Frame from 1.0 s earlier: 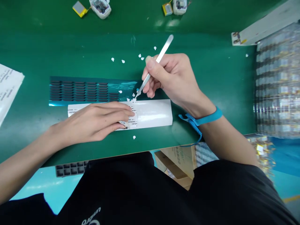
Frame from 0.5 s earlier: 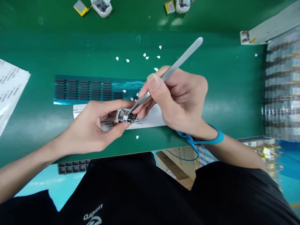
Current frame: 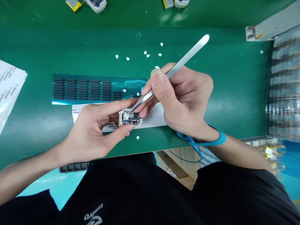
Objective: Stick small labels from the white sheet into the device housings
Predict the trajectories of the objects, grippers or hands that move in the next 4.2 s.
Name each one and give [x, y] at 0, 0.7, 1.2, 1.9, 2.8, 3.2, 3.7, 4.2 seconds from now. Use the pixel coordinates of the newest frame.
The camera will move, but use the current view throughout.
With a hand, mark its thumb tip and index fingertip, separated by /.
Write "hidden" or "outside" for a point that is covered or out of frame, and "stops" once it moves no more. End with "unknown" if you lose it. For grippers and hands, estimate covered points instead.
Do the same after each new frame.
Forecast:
metal tweezers: [169, 74] [166, 77] hidden [156, 86] [158, 100] [181, 91] [157, 122] [155, 131]
white device housing with circuit board and yellow battery: [130, 117] [130, 119] [111, 98] [93, 73] [120, 107] [80, 47] [99, 75] [103, 84]
left hand: [131, 127]/[147, 104] [133, 128]/[145, 103] [111, 100]/[121, 87] [100, 70]/[98, 61] [119, 106]/[124, 105] [97, 62]/[97, 57] [104, 79]/[96, 87] [108, 89]/[96, 94]
right hand: [139, 79]/[144, 97] [141, 76]/[143, 100] [172, 64]/[152, 86] [132, 91]/[136, 107] [139, 83]/[134, 88] [149, 79]/[137, 87] [132, 109]/[120, 114] [132, 112]/[122, 111]

